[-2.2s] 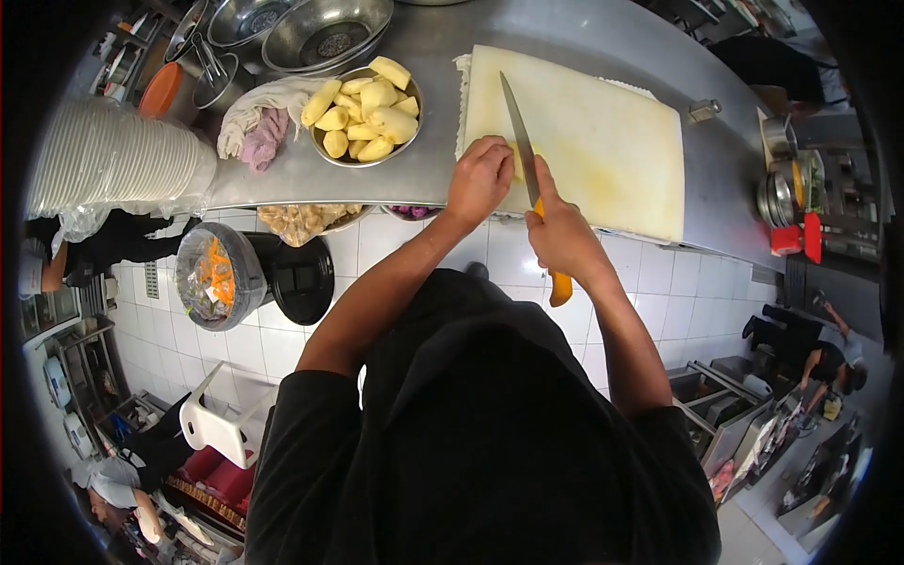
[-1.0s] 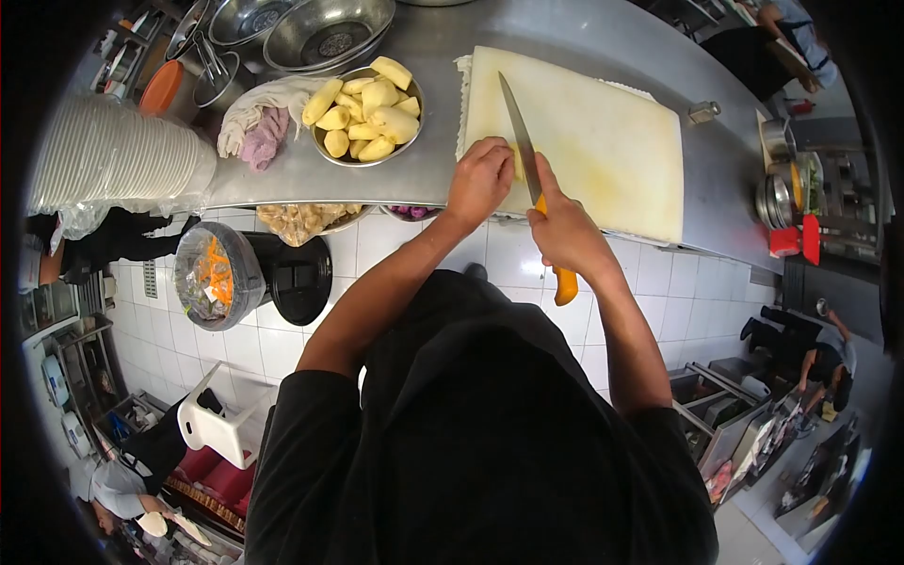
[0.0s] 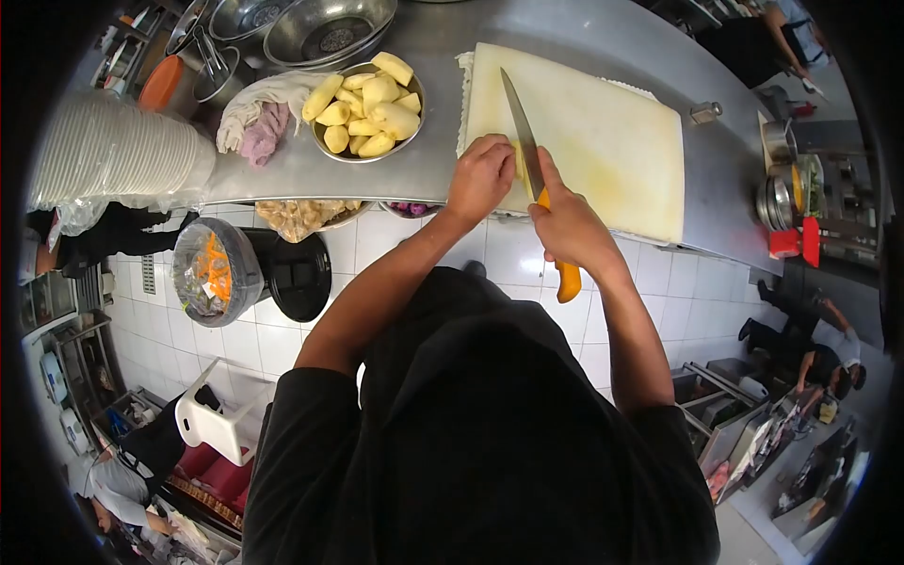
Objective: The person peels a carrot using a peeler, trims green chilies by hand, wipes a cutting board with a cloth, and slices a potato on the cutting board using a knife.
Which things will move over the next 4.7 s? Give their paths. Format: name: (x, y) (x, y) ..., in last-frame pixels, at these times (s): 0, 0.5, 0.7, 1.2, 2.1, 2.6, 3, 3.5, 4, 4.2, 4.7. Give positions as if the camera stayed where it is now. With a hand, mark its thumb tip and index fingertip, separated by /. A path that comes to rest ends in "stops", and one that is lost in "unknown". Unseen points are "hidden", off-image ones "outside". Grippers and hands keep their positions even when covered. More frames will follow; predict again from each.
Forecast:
chef's knife with yellow-orange handle: (535, 179) (532, 180) (530, 176) (526, 162) (528, 173) (525, 160) (532, 166) (530, 175) (527, 171) (524, 161) (529, 162)
right hand: (539, 212)/(547, 157) (535, 213)/(546, 159) (532, 209)/(544, 155) (532, 202)/(542, 151) (531, 209)/(542, 155) (530, 199)/(540, 149) (537, 193)/(548, 145) (534, 206)/(545, 157) (532, 206)/(544, 156) (524, 201)/(536, 150) (531, 195)/(542, 149)

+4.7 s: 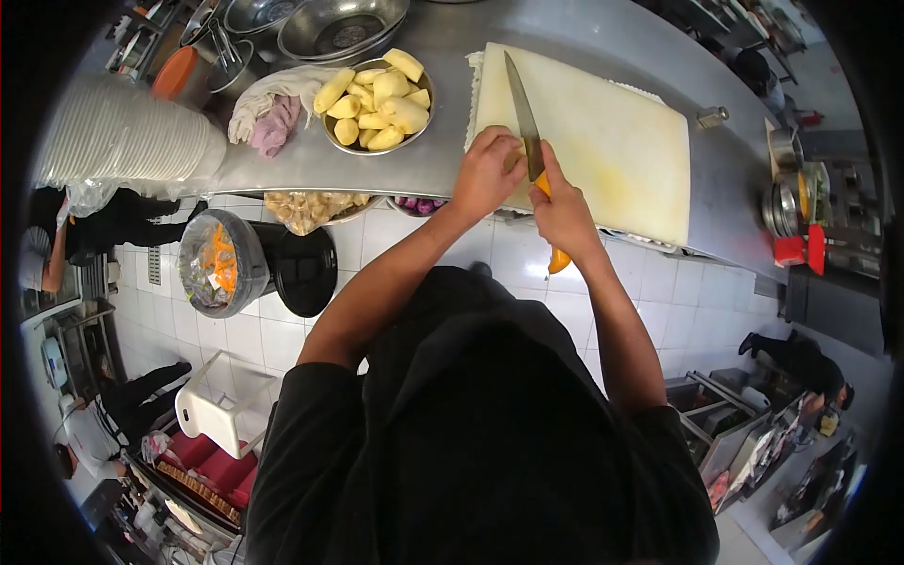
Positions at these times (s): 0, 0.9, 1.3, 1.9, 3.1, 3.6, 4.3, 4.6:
chef's knife with yellow-orange handle: (535, 160) (566, 154) (579, 164) (581, 182) (584, 181) (546, 183) (545, 187) (543, 178)
peeled yellow potato piece: (521, 155) (534, 159) (539, 161) (541, 161) (544, 159) (532, 157) stops
left hand: (521, 161)/(516, 148) (533, 191)/(530, 168) (537, 194)/(539, 155) (538, 187)/(537, 153) (539, 177)/(539, 153) (517, 150)/(515, 143) stops
right hand: (537, 191)/(549, 146) (568, 189)/(578, 147) (581, 198)/(594, 155) (582, 215)/(593, 175) (584, 216)/(596, 177) (547, 221)/(560, 179) (546, 225)/(559, 180) (544, 220)/(558, 172)

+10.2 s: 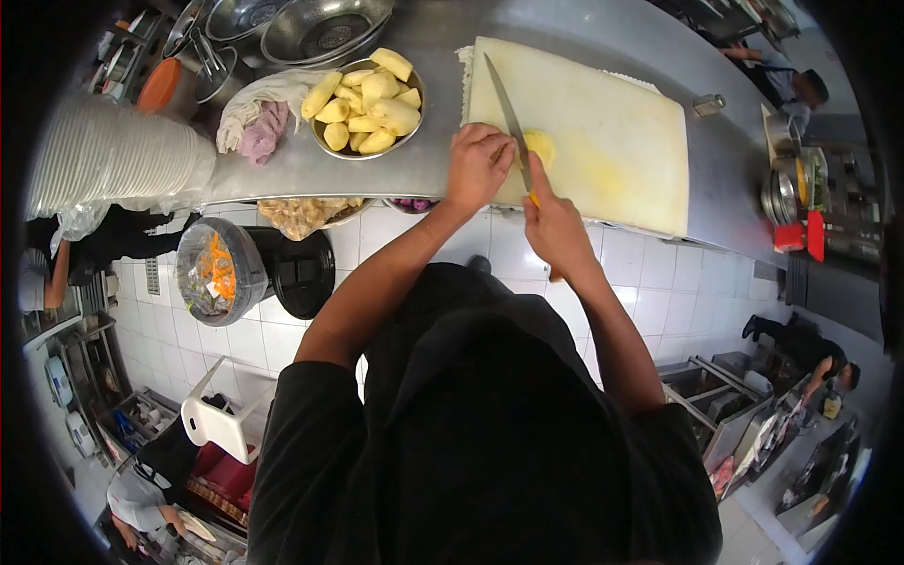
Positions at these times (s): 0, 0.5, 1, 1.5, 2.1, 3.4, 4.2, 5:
chef's knife with yellow-orange handle: (525, 168) (536, 158) (529, 165) (529, 164) (532, 157) (526, 159) (525, 159) (579, 164)
right hand: (528, 201)/(538, 151) (540, 196)/(552, 149) (532, 203)/(543, 153) (534, 203)/(543, 152) (536, 196)/(548, 147) (531, 195)/(539, 146) (527, 192)/(536, 146) (573, 201)/(592, 159)

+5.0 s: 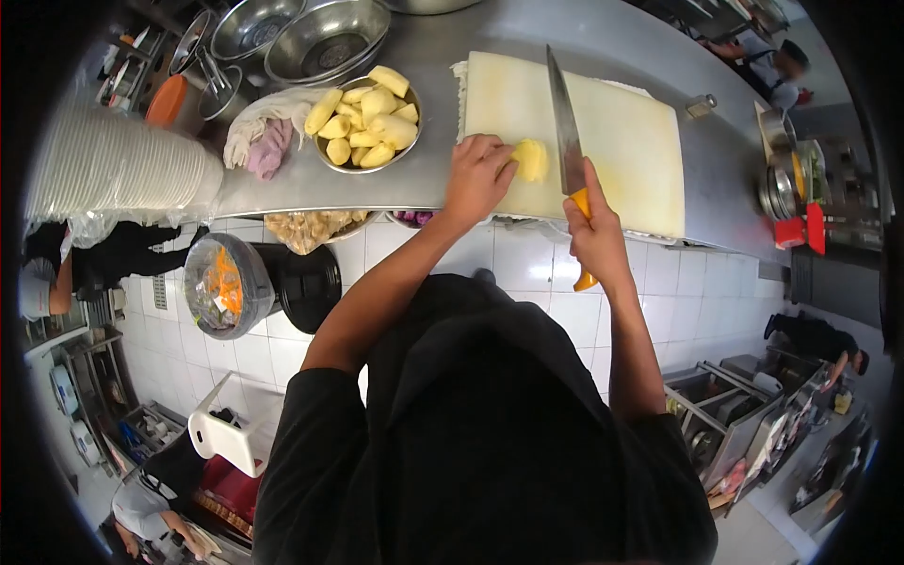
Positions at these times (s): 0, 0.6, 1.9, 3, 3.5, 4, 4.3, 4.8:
chef's knife with yellow-orange handle: (572, 169) (597, 214) (568, 228) (610, 228) (581, 227) (563, 221) (556, 169) (553, 175)
left hand: (513, 165)/(513, 152) (539, 188)/(548, 148) (531, 175)/(539, 161) (521, 158)/(516, 158) (522, 161)/(527, 153) (516, 169)/(540, 157) stops
right hand: (567, 206)/(584, 164) (592, 248)/(611, 210) (563, 263)/(579, 222) (600, 265)/(618, 237) (574, 262)/(593, 225) (558, 256)/(576, 214) (551, 196)/(568, 158) (550, 206)/(568, 166)

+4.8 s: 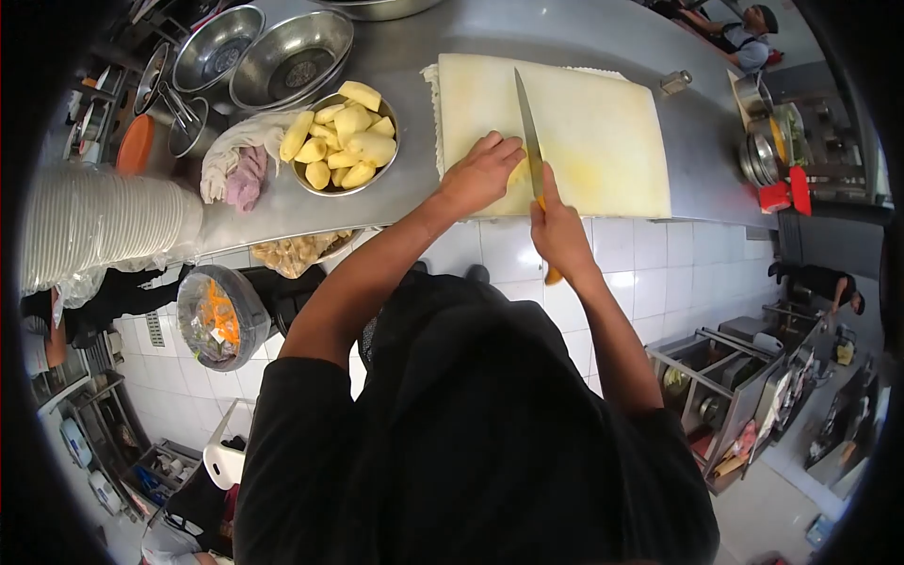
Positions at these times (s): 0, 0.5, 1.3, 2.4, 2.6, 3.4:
chef's knife with yellow-orange handle: (537, 174) (536, 184) (598, 203) (590, 219) (590, 218) (549, 195)
left hand: (499, 171)/(520, 156) (499, 170)/(520, 154) (531, 150)/(537, 143) (507, 160)/(505, 157) (487, 158)/(488, 155) (498, 165)/(522, 152)
right hand: (537, 205)/(551, 163) (537, 218)/(552, 171) (594, 233)/(611, 194) (583, 249)/(602, 214) (583, 248)/(602, 212) (549, 223)/(561, 177)

